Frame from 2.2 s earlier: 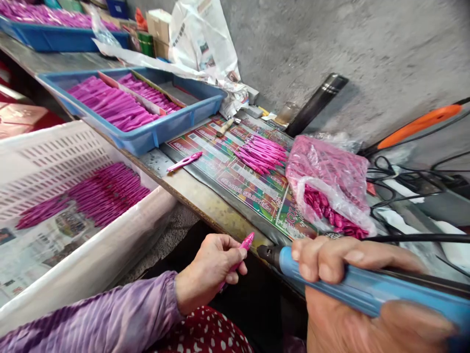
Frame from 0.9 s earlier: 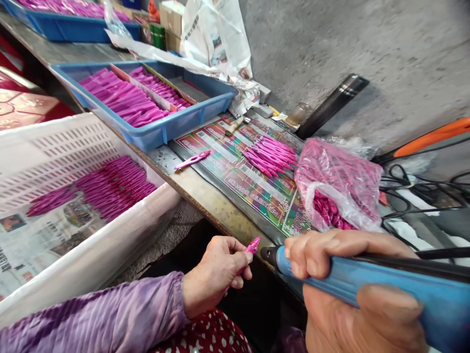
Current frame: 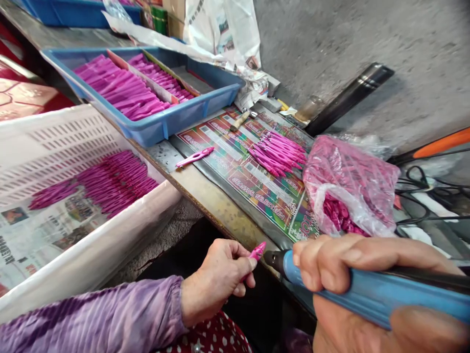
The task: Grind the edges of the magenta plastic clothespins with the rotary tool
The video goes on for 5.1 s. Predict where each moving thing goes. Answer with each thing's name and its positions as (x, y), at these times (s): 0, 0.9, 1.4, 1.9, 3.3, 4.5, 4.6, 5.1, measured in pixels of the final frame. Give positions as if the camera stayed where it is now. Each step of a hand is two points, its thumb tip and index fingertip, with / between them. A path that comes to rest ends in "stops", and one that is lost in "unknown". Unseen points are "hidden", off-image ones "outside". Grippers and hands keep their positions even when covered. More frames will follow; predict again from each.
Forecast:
blue rotary tool: (371, 292) (432, 351) outside outside outside outside outside outside
magenta plastic clothespin: (250, 261) (242, 251) (199, 153) stops
magenta plastic clothespin: hidden hidden hidden hidden (271, 171) (269, 235) stops
left hand: (259, 260)/(254, 267) (244, 242)/(240, 251) (209, 161)/(205, 166) (261, 164)/(260, 168) (271, 175)/(273, 177) (272, 233)/(261, 241) (271, 234)/(262, 242) (271, 234)/(275, 236)

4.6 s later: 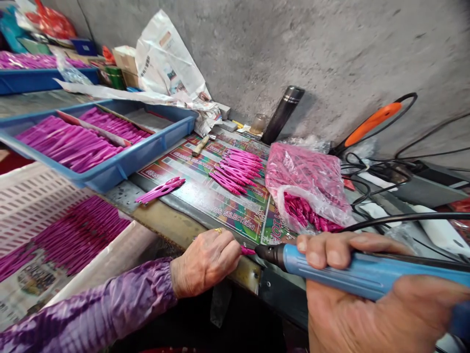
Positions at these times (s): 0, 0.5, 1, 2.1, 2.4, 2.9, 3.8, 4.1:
blue rotary tool: (367, 275) (368, 277) (377, 286) (391, 301) (395, 302) (396, 304) (405, 319) (405, 317)
left hand: (240, 249)/(235, 260) (239, 250)/(245, 250) (240, 250)/(246, 248) (240, 252)/(245, 249) (243, 252)/(245, 250) (241, 251)/(245, 248) stops
right hand: outside/(359, 254) outside/(357, 254) outside/(362, 259) outside/(369, 270) outside/(365, 266) outside/(370, 273) (448, 303)/(363, 276) (443, 304)/(364, 275)

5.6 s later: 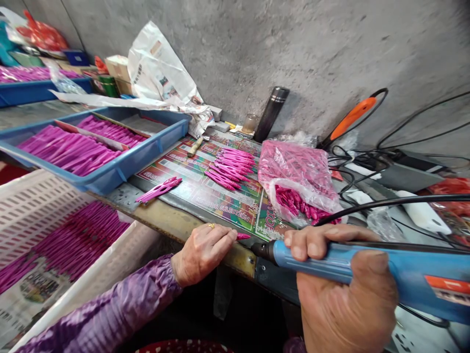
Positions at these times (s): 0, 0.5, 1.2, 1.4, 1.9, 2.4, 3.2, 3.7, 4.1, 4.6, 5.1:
blue rotary tool: (360, 267) (354, 266) (361, 271) (365, 279) (346, 298) (312, 304) (295, 294) (288, 284) (287, 280) (265, 262) (265, 261)
magenta plastic clothespin: (237, 236) (237, 236) (237, 236) (235, 238) (216, 269) (213, 286) (216, 282) (221, 275) stops
left hand: (232, 241)/(240, 238) (232, 241)/(238, 241) (236, 237)/(237, 238) (234, 238)/(238, 239) (234, 269)/(228, 271) (236, 269)/(225, 275) (234, 268)/(225, 276) (233, 265)/(226, 274) (234, 264)/(226, 275) (231, 266)/(228, 275) (231, 266)/(227, 273)
right hand: (375, 250)/(334, 246) (364, 247)/(328, 242) (374, 253)/(334, 248) (380, 258)/(336, 251) (375, 291)/(329, 270) (333, 304)/(294, 271) (327, 299)/(291, 271) (320, 291)/(288, 265) (321, 294)/(291, 263) (266, 245)/(264, 247) (274, 246)/(261, 240)

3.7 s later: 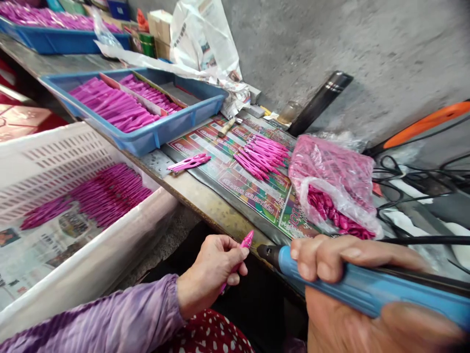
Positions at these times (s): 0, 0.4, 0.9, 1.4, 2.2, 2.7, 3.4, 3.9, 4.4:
blue rotary tool: (363, 289) (357, 284) (339, 259) (342, 259) (320, 249) (319, 231) (381, 274) (422, 270) (440, 275)
magenta plastic clothespin: (239, 257) (239, 256) (240, 257) (240, 255) (242, 254) (242, 253) (203, 183) hidden hidden
left hand: (254, 251)/(244, 257) (254, 250)/(243, 258) (249, 251)/(246, 259) (248, 251)/(246, 257) (251, 252)/(246, 258) (247, 249)/(245, 257) (206, 184)/(207, 189) (230, 170)/(232, 172) (249, 175)/(248, 178)
right hand: (440, 312)/(357, 268) (432, 313)/(359, 267) (359, 242)/(327, 243) (392, 246)/(322, 235) (353, 229)/(313, 230) (315, 218)/(289, 216) (404, 272)/(355, 249) (402, 254)/(356, 239) (426, 257)/(368, 245)

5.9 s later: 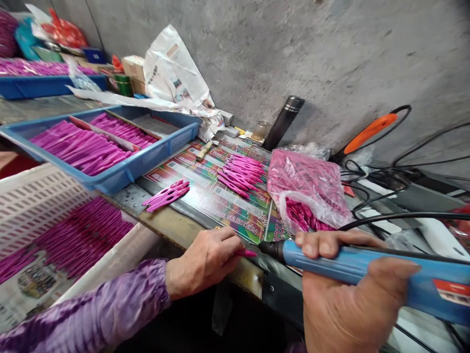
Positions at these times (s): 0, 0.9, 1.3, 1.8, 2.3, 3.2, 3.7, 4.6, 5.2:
blue rotary tool: (367, 270) (370, 276) (378, 276) (384, 260) (377, 237) (384, 263) (407, 284) (402, 283) (411, 293)
magenta plastic clothespin: (239, 252) (243, 253) (245, 254) (245, 253) (243, 252) (255, 239) (255, 241) stops
left hand: (238, 248)/(241, 255) (241, 250)/(245, 251) (239, 255)/(248, 250) (240, 258)/(249, 253) (241, 254)/(244, 255) (252, 235)/(249, 242) (253, 238)/(255, 240) (250, 239)/(247, 244) (249, 241)/(248, 245)
right hand: (413, 257)/(342, 245) (459, 272)/(352, 253) (449, 269)/(360, 254) (360, 233)/(343, 236) (336, 207)/(336, 217) (407, 258)/(345, 237) (402, 274)/(347, 248) (443, 284)/(364, 255) (452, 293)/(370, 260)

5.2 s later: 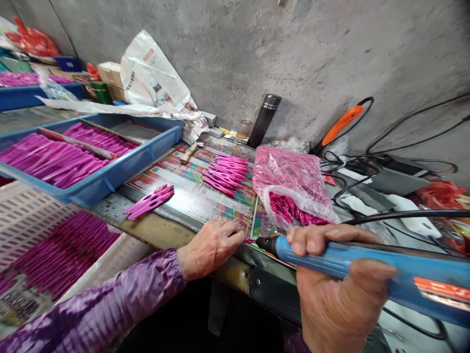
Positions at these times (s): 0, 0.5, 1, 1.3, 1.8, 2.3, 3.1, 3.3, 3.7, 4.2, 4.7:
blue rotary tool: (363, 268) (371, 271) (370, 272) (369, 273) (370, 266) (363, 257) (363, 257) (365, 257) (372, 264) (376, 267) (383, 274)
right hand: (390, 262)/(334, 242) (390, 262)/(334, 245) (396, 264)/(336, 245) (400, 267)/(338, 247) (387, 254)/(333, 239) (401, 245)/(334, 236) (398, 245)/(333, 234) (403, 245)/(335, 236) (421, 255)/(345, 241) (423, 258)/(345, 242) (455, 270)/(355, 245)

